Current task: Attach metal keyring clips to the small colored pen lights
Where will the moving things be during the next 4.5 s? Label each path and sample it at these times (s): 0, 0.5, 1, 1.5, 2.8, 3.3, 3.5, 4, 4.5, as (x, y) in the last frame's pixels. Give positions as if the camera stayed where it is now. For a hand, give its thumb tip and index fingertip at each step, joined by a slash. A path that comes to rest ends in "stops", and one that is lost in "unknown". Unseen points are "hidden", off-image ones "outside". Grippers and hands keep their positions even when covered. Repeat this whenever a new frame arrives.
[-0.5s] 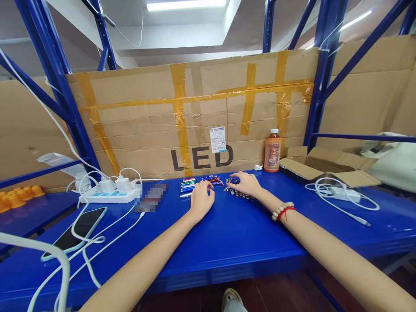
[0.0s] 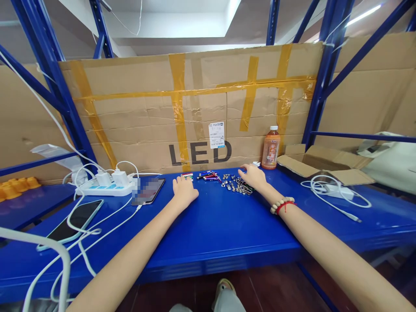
metal keyring clip: hidden hidden hidden hidden (230, 179) (231, 179) (221, 175) (213, 182) (208, 181)
left hand: (193, 189)/(190, 185) (187, 190)/(188, 183) (182, 184)/(186, 182) (194, 182)/(195, 181) (212, 187)/(212, 184) (211, 185)/(210, 182) (210, 184)/(210, 182) (211, 185)/(212, 182) (208, 184)/(208, 181)
right hand: (240, 170)/(241, 169) (239, 170)/(238, 169) (237, 172)/(236, 171) (234, 175)/(232, 175) (232, 182)/(231, 180) (232, 179)/(233, 179) (223, 174)/(222, 174) (214, 182)/(213, 181) (221, 179)/(222, 175)

